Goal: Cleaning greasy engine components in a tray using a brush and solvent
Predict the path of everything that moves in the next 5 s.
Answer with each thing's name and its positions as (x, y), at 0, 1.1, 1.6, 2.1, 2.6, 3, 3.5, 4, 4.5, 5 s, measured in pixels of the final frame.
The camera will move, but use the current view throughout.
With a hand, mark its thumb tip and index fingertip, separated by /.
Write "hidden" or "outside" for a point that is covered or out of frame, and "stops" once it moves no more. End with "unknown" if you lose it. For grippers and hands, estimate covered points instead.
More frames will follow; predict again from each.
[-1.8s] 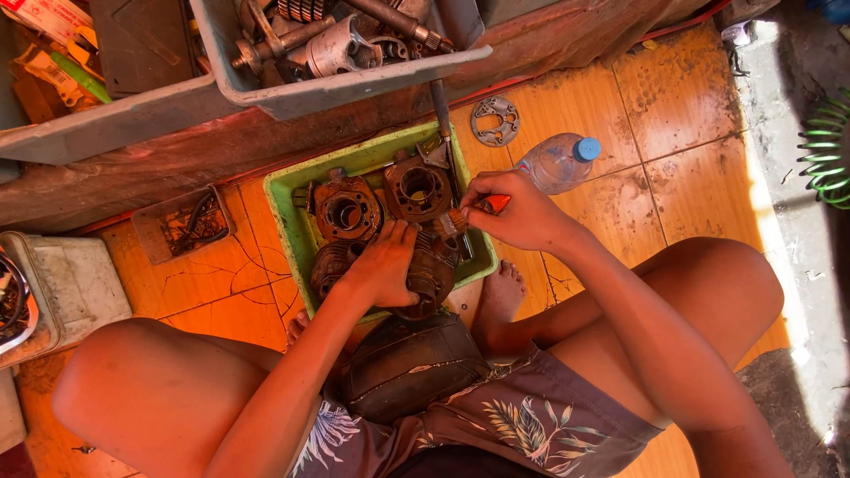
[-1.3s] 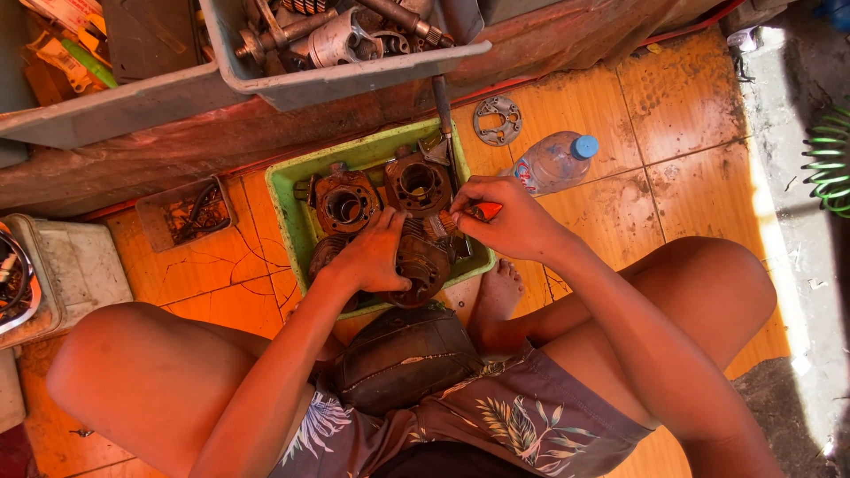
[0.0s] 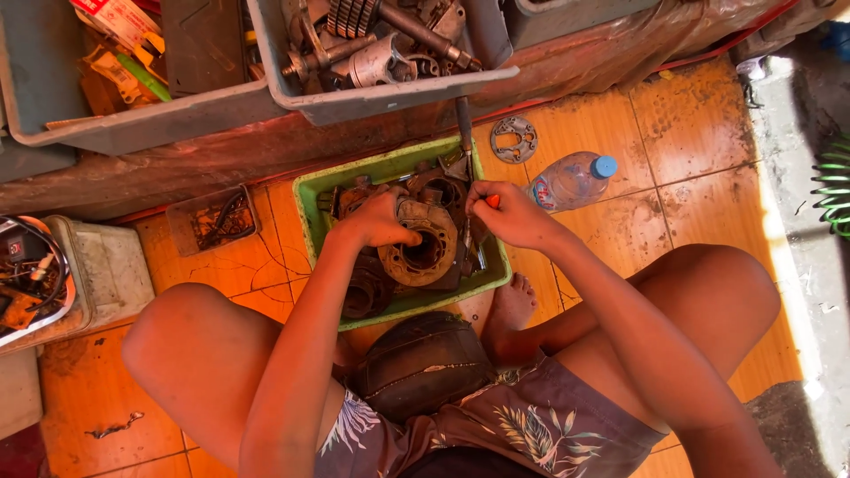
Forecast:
orange-handled paintbrush: (478, 215) (470, 195) (450, 221) (474, 234) (468, 243) (462, 248) (466, 240) (460, 236) (458, 241) (465, 245)
greasy finned engine cylinder: (417, 243) (422, 244) (416, 248) (411, 245) (413, 251) (409, 263) stops
left hand: (416, 245)/(404, 198) (420, 240)/(396, 198) (415, 252)/(384, 200) (412, 248)/(385, 205) (420, 257)/(388, 202) (409, 269)/(375, 218) (411, 263)/(380, 221) stops
right hand: (479, 207)/(472, 214) (463, 198)/(463, 200) (452, 232)/(444, 229) (427, 270)/(432, 219) (431, 285)/(427, 237) (422, 299)/(419, 247) (431, 291)/(420, 237) (430, 284)/(417, 232) (430, 288)/(410, 240) (424, 289)/(412, 234)

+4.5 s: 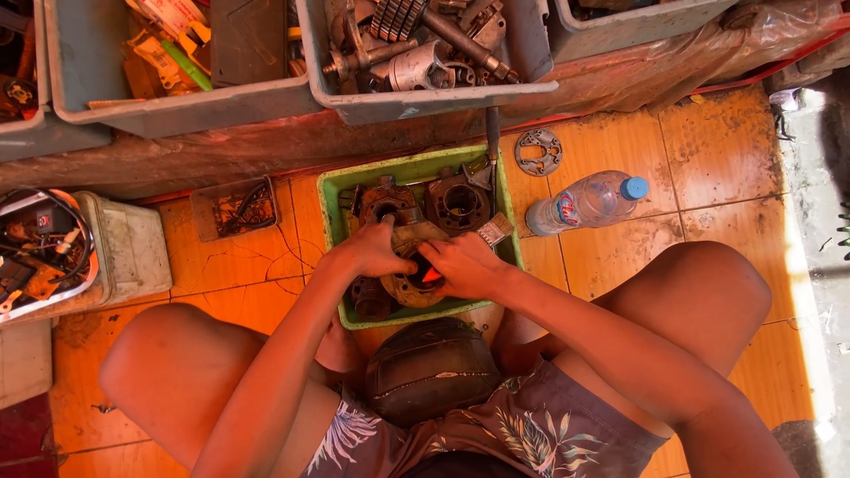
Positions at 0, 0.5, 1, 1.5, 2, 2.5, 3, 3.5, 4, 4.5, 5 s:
orange-handled paintbrush: (470, 250) (477, 254) (482, 196) (445, 231) (451, 240) (454, 238) (455, 237) (454, 234) (457, 231) (442, 234) (449, 223)
left hand: (419, 272)/(387, 221) (422, 267)/(389, 222) (418, 283)/(388, 226) (417, 285)/(382, 228) (415, 292)/(384, 229) stops
right hand: (439, 294)/(423, 245) (433, 295)/(426, 239) (472, 168)/(443, 163) (442, 238)/(438, 237) (447, 242)/(451, 248) (451, 237)/(449, 244) (453, 237)/(451, 243) (449, 232)/(447, 240) (455, 232)/(455, 237) (437, 237)/(437, 238) (447, 220)/(448, 227)

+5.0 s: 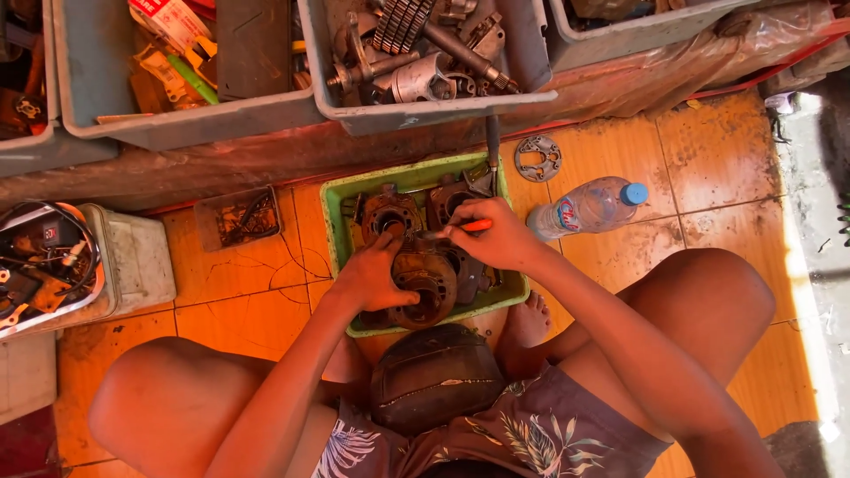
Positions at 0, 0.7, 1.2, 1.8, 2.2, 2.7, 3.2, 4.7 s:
orange-handled paintbrush: (454, 231) (460, 216) (467, 199) (458, 203) (448, 207) (450, 197) (459, 196) (442, 200)
right hand: (453, 228)/(453, 235) (453, 221)/(450, 212) (461, 205)/(457, 200) (445, 207)/(444, 201) (445, 203)/(443, 198) (444, 198)/(443, 195) (455, 195)/(453, 192) (440, 196)/(439, 200)

